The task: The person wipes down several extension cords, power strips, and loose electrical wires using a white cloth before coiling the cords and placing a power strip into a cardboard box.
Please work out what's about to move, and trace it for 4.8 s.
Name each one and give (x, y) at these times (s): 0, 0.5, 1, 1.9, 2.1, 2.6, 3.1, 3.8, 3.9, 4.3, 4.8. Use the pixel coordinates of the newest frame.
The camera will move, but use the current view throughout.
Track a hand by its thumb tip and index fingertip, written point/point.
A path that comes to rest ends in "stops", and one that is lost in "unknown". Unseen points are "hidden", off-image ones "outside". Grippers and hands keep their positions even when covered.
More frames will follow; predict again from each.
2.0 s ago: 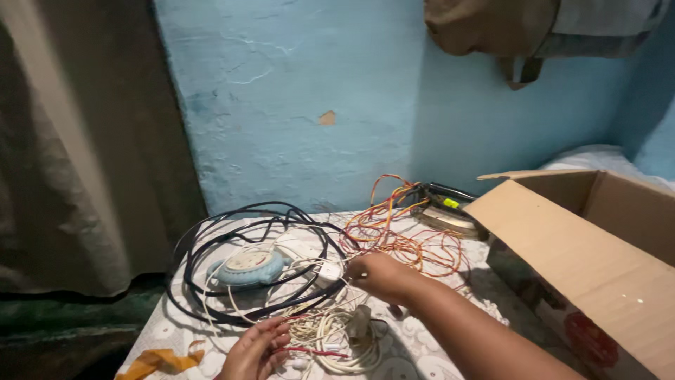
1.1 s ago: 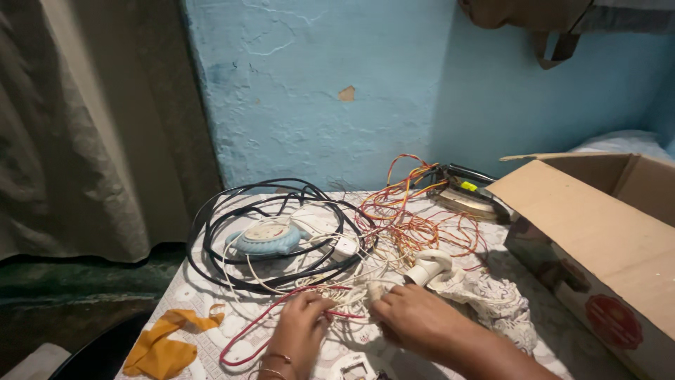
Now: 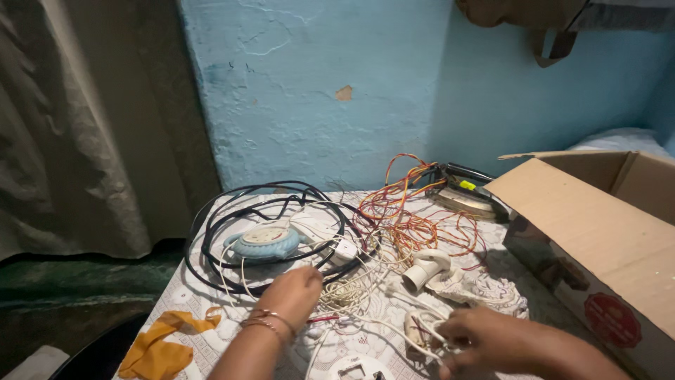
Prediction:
white and yellow power strip: (320, 231) (320, 231) (320, 231) (320, 231) (325, 230) (327, 231) (366, 249) (433, 214) (423, 223) (351, 275) (358, 303)
white patterned cloth: (485, 292) (485, 292) (485, 292) (485, 292) (485, 292) (485, 292) (485, 292) (485, 292) (485, 292) (485, 292) (481, 274)
left hand: (315, 279)/(320, 284) (338, 288)/(324, 269) (346, 251)/(329, 248) (345, 253)/(336, 248) (345, 257)/(337, 253) (341, 261)/(333, 250) (342, 256)/(336, 242) (355, 279)/(335, 262) (367, 238)/(349, 236) (331, 260)/(354, 271) (330, 284)/(363, 279)
right hand: (446, 361)/(454, 347) (380, 288)/(382, 287) (382, 260)/(378, 265) (374, 270)/(370, 265) (355, 264)/(353, 258) (349, 266)/(359, 253) (367, 268)/(373, 244) (473, 255)/(480, 225) (450, 265)/(464, 231) (389, 362)/(381, 310) (514, 294)/(516, 283)

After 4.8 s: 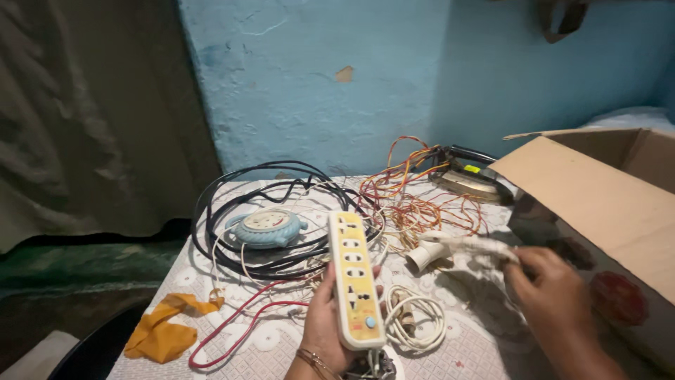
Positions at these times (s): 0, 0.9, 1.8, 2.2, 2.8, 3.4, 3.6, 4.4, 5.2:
white and yellow power strip: (355, 279) (319, 283) (319, 295) (315, 279) (329, 271) (339, 255) (340, 257) (340, 252) (344, 251)
white patterned cloth: (480, 251) (305, 245) (302, 232) (294, 252) (307, 246) (318, 200) (321, 202) (327, 197) (346, 200)
left hand: (328, 261)/(361, 257) (306, 284)/(339, 280) (303, 277)/(337, 275) (300, 286)/(330, 280) (315, 282)/(336, 277) (323, 240)/(341, 237) (322, 242)/(341, 239) (336, 236)/(343, 234) (333, 247)/(342, 237)
right hand: (512, 270)/(516, 259) (303, 272)/(312, 242) (305, 248)/(315, 222) (307, 285)/(315, 250) (315, 284)/(326, 247) (327, 212)/(333, 197) (331, 222)/(331, 201) (341, 211)/(342, 195) (356, 218)/(358, 212)

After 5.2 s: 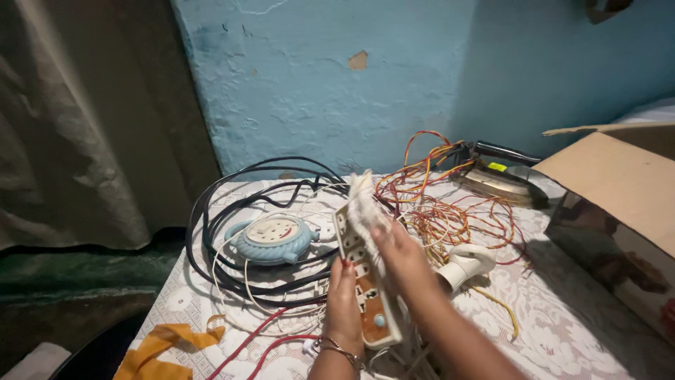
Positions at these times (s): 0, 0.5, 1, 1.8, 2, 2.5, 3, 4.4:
white and yellow power strip: (367, 277) (375, 282) (376, 282) (376, 280) (375, 281) (371, 280) (362, 272) (389, 263)
white patterned cloth: (366, 211) (360, 189) (376, 185) (368, 198) (372, 201) (370, 231) (367, 262) (413, 259)
left hand: (350, 265)/(359, 252) (351, 267)/(364, 257) (351, 263)/(365, 256) (371, 272)/(386, 261) (369, 275)/(383, 264) (359, 271)/(376, 263) (352, 272)/(374, 265) (386, 280)/(375, 254)
right hand: (378, 232)/(378, 223) (369, 205)/(370, 188) (377, 201)/(370, 205) (362, 215)/(367, 204) (367, 221)/(370, 206) (376, 264)/(379, 249) (376, 310)/(384, 269) (394, 308)/(402, 262)

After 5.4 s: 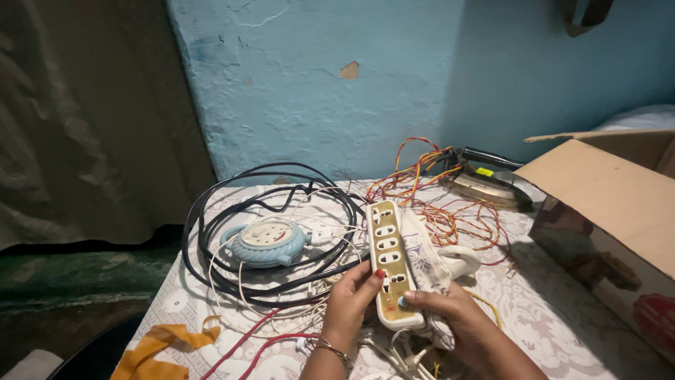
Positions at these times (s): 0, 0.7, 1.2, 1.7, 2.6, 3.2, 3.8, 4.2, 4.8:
white and yellow power strip: (391, 264) (389, 266) (387, 266) (385, 266) (371, 261) (366, 250) (316, 252) (347, 254) (333, 253)
white patterned cloth: (424, 259) (418, 263) (432, 261) (368, 240) (401, 262) (458, 285) (465, 273) (327, 259) (313, 252)
left hand: (380, 274)/(383, 263) (383, 278)/(386, 264) (380, 278)/(381, 265) (368, 276)/(375, 273) (351, 272)/(362, 267) (367, 257)/(366, 251) (325, 258)/(308, 252) (323, 285)/(345, 275) (310, 277)/(334, 270)
right hand: (409, 294)/(397, 281) (407, 309)/(399, 277) (412, 271)/(408, 265) (381, 256)/(394, 231) (420, 282)/(421, 271) (476, 316)/(472, 292) (485, 302)/(479, 276) (330, 292)/(352, 254) (324, 277)/(329, 243)

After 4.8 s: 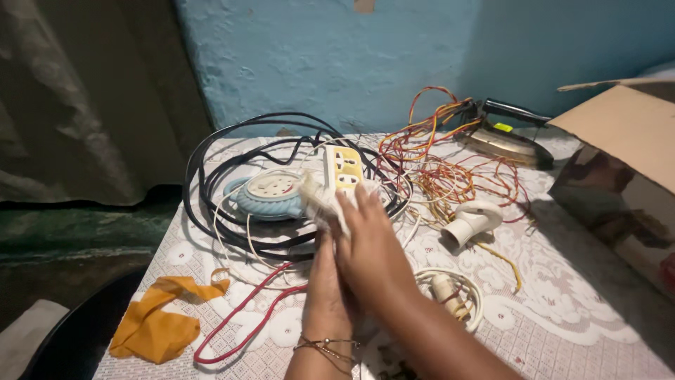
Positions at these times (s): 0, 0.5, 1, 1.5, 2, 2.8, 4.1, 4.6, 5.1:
white and yellow power strip: (345, 206) (348, 206) (364, 208) (373, 224) (363, 223) (346, 213) (381, 233) (368, 250) (371, 251)
white patterned cloth: (325, 203) (351, 182) (379, 163) (381, 136) (353, 140) (397, 217) (365, 138) (336, 156) (350, 172)
left hand: (321, 230)/(345, 224) (333, 225)/(344, 208) (355, 228)/(346, 201) (361, 227)/(378, 221) (343, 224)/(367, 217) (313, 214)/(369, 209) (376, 228)/(390, 227) (340, 227)/(381, 220) (354, 231)/(381, 229)
right hand: (338, 229)/(342, 194) (379, 206)/(375, 190) (380, 184)/(369, 171) (378, 166)/(377, 149) (360, 180)/(368, 149) (374, 233)/(385, 251) (380, 151)/(381, 134) (354, 198)/(366, 159) (364, 208)/(369, 179)

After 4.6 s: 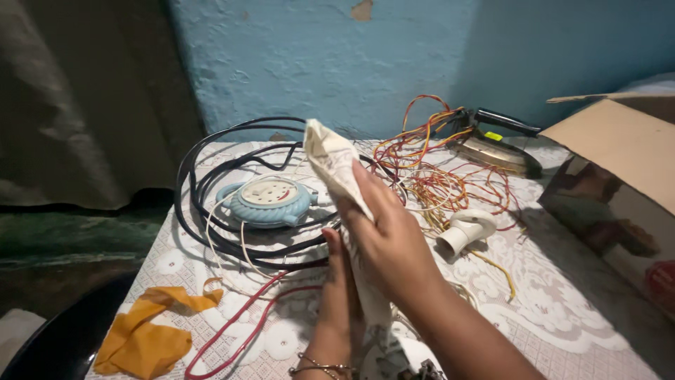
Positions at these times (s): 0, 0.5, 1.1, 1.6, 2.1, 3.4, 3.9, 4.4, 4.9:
white and yellow power strip: (364, 259) (367, 259) (344, 222) (336, 227) (338, 231) (391, 311) (438, 309) (354, 195) (311, 202)
white patterned cloth: (335, 164) (349, 181) (478, 276) (602, 349) stops
coiled white cord with plug: (454, 304) (454, 304) (454, 304) (426, 322) (539, 318) (519, 354) (502, 343) (494, 360) outside
left hand: (335, 235)/(376, 228) (349, 239)/(376, 237) (326, 227)/(369, 238) (338, 237)/(356, 226) (337, 227)/(348, 229) (386, 335)/(398, 289) (429, 339)/(432, 275) (368, 198)/(356, 176) (326, 198)/(285, 175)
right hand: (351, 207)/(362, 166) (360, 216)/(364, 187) (488, 298)/(489, 270) (403, 332)/(395, 318) (459, 250)/(452, 240) (439, 214)/(430, 220) (447, 215)/(437, 214) (394, 280)/(386, 275) (413, 306)/(399, 284)

